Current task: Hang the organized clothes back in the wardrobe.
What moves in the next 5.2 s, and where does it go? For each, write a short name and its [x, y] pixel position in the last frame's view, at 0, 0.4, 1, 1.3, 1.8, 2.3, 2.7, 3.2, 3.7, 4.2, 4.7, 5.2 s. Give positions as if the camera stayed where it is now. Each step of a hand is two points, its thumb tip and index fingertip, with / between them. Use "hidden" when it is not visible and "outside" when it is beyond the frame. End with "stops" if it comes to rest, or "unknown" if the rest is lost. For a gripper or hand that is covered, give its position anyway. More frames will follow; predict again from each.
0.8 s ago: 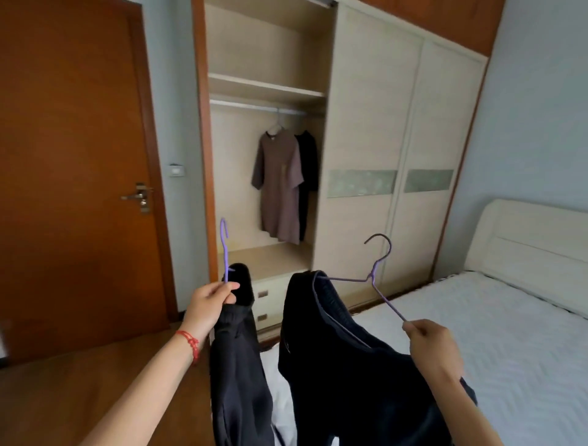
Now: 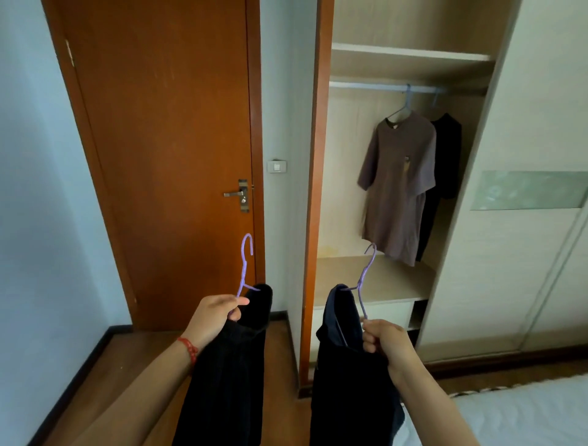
black garment on a purple hanger: [228, 372] [258, 300] [313, 238] [334, 219] [349, 188] [359, 176] [362, 165] [358, 145] [356, 138] [347, 147] [341, 147] [344, 150]
navy garment on a purple hanger: [354, 386] [353, 319] [367, 276] [376, 251] [380, 205] [388, 187] [394, 167] [389, 146] [383, 147] [382, 151] [377, 153] [370, 154]
left hand: [238, 298]/[246, 310] [270, 252]/[277, 258] [329, 209]/[332, 213] [346, 187]/[348, 190] [357, 157]/[361, 159] [364, 145]/[364, 148] [368, 131]/[364, 130] [366, 105]/[363, 106] [362, 96]/[362, 97] [356, 106]/[353, 107] [351, 106]/[348, 106] [351, 107]/[346, 109]
right hand: [365, 326]/[363, 327] [355, 270]/[355, 270] [373, 228]/[373, 227] [381, 208]/[379, 206] [382, 166]/[380, 166] [389, 147]/[387, 147] [395, 129]/[394, 130] [397, 106]/[395, 107] [390, 113]/[390, 115] [390, 117]/[392, 120] [381, 115]/[380, 116] [379, 116]/[378, 120]

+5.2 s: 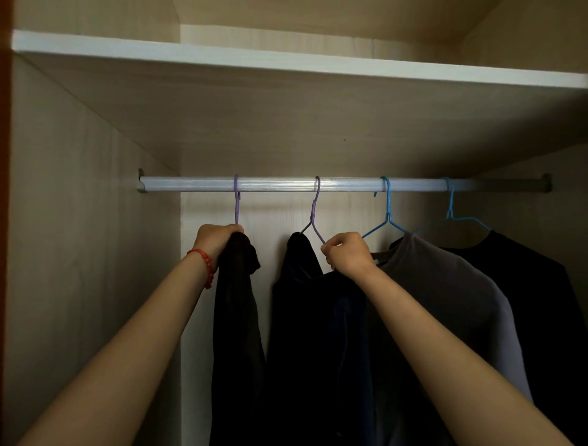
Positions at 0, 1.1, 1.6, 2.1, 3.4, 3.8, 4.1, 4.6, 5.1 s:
black garment on a purple hanger: [237, 340] [210, 342] [217, 342] [222, 359] [232, 442] [232, 442] [232, 442] [232, 442] hidden
navy garment on a purple hanger: [320, 345] [324, 343] [335, 347] [328, 361] [336, 396] [336, 396] [336, 396] hidden hidden
white sliding wardrobe door: hidden hidden hidden hidden outside outside outside [469, 358] [271, 394]
left hand: [245, 228]/[241, 234] [219, 229]/[215, 233] [221, 228]/[215, 236] [227, 227]/[223, 218] [301, 349]/[302, 308] [197, 340]/[204, 290] outside/[10, 319] outside outside
right hand: [324, 245]/[323, 255] [327, 244]/[328, 250] [332, 247]/[325, 255] [342, 248]/[337, 240] outside outside [483, 399]/[574, 361] [191, 418]/[282, 377] outside/[60, 399]

